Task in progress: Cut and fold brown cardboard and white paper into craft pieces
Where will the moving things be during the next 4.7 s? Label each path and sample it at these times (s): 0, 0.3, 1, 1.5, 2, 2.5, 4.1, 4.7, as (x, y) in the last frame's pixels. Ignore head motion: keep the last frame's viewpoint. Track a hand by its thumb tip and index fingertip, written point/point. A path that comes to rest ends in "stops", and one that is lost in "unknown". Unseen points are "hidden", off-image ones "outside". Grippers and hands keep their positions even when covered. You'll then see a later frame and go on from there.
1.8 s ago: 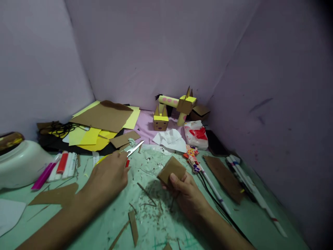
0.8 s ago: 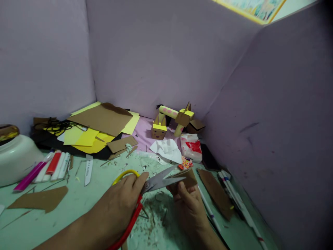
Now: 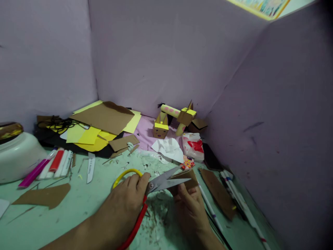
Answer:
red and yellow handled scissors: (142, 194) (140, 194) (143, 196) (115, 165) (141, 186) (141, 196) (141, 193) (140, 199)
folded brown cardboard strip with white backing: (184, 182) (184, 182) (182, 181) (180, 180) (168, 187) (170, 192) (187, 183) (187, 187)
left hand: (132, 193)/(149, 176) (129, 195)/(148, 177) (135, 196)/(149, 187) (121, 160)/(120, 158) (156, 194)/(151, 174) (153, 193)/(154, 183) (134, 203)/(152, 177) (132, 212)/(152, 183)
right hand: (180, 181)/(177, 171) (179, 182)/(176, 172) (180, 179)/(179, 170) (179, 182)/(177, 174) (167, 193)/(160, 188) (166, 198)/(163, 192) (182, 184)/(179, 175) (177, 192)/(176, 187)

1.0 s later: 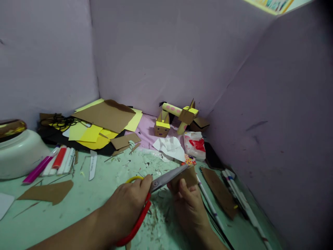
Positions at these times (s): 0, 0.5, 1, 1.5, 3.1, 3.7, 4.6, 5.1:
red and yellow handled scissors: (145, 194) (116, 163) (143, 184) (143, 194) (142, 191) (142, 197) (138, 184) (147, 183)
folded brown cardboard strip with white backing: (183, 179) (181, 179) (170, 186) (172, 191) (189, 182) (188, 186) (175, 184) (163, 192)
left hand: (136, 194)/(150, 185) (123, 158)/(121, 156) (158, 192)/(153, 172) (155, 192)/(155, 182) (136, 201)/(153, 176) (133, 209)/(154, 181) (147, 186)/(148, 182) (148, 195)/(151, 176)
right hand: (181, 178)/(180, 169) (180, 181)/(179, 172) (168, 191)/(162, 186) (168, 196)/(164, 191) (184, 182)/(181, 174) (178, 190)/(178, 185) (171, 187)/(172, 179) (161, 202)/(168, 197)

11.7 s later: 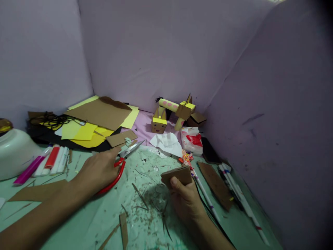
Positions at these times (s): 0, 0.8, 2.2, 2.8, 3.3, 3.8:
folded brown cardboard strip with white backing: (176, 176) (149, 173) (150, 180) (148, 186) (147, 188) (150, 193)
left hand: (120, 160)/(122, 153) (146, 183)/(145, 160) (149, 174)/(146, 171) (139, 177)/(152, 169) (140, 180)/(151, 172) (134, 185)/(152, 175)
right hand: (171, 179)/(171, 172) (166, 181)/(165, 160) (159, 190)/(160, 184) (162, 208)/(161, 199) (153, 199)/(158, 198) (154, 197)/(155, 176)

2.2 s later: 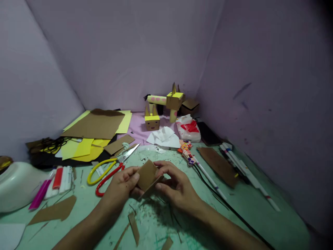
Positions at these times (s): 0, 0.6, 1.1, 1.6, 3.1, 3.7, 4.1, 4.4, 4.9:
folded brown cardboard strip with white backing: (148, 178) (146, 184) (147, 186) (152, 190) (159, 171) (156, 175) (156, 175) (154, 170) (157, 174)
left hand: (146, 173)/(145, 170) (137, 178)/(148, 167) (140, 180)/(150, 170) (138, 186)/(153, 173) (154, 182)/(150, 151) (153, 191)/(151, 153) (152, 189)/(151, 154) (152, 185)/(145, 152) (152, 191)/(150, 157)
right hand: (157, 186)/(156, 180) (160, 202)/(158, 193) (154, 195)/(159, 192) (156, 193)/(153, 173) (160, 195)/(159, 153) (162, 195)/(158, 152) (162, 198)/(158, 152) (161, 191)/(159, 151) (164, 192)/(156, 157)

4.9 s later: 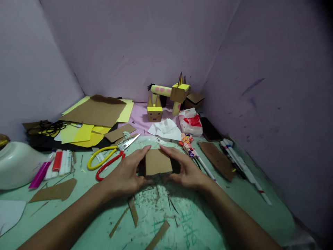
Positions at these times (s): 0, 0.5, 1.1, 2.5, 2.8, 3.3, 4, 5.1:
folded brown cardboard strip with white backing: (158, 163) (158, 163) (157, 159) (155, 166) (158, 170) (160, 178) (161, 178) (165, 165)
left hand: (153, 179)/(152, 147) (151, 179)/(154, 146) (155, 170)/(149, 143) (149, 154)/(152, 171) (152, 161)/(154, 186) (152, 176)/(154, 197) (157, 175)/(161, 178) (160, 172)/(156, 176)
right hand: (164, 181)/(159, 147) (165, 179)/(159, 145) (163, 173)/(159, 143) (163, 160)/(156, 166) (168, 157)/(166, 160) (170, 163)/(167, 161) (170, 160)/(163, 152) (177, 155)/(176, 172)

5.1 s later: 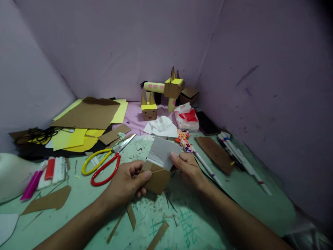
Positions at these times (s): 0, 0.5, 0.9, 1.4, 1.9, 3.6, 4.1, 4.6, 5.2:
folded brown cardboard strip with white backing: (159, 165) (158, 167) (159, 159) (155, 160) (147, 165) (146, 164) (137, 154) (153, 162) (153, 164)
left hand: (155, 172)/(152, 177) (154, 173)/(148, 180) (144, 160)/(145, 154) (143, 161)/(141, 165) (140, 155)/(141, 155) (140, 160)/(141, 160) (131, 141)/(133, 145) (113, 133)/(112, 134) (86, 133)/(86, 133)
right hand: (170, 154)/(172, 171) (170, 155)/(171, 171) (170, 147)/(165, 155) (174, 144)/(153, 151) (161, 168)/(148, 150) unknown

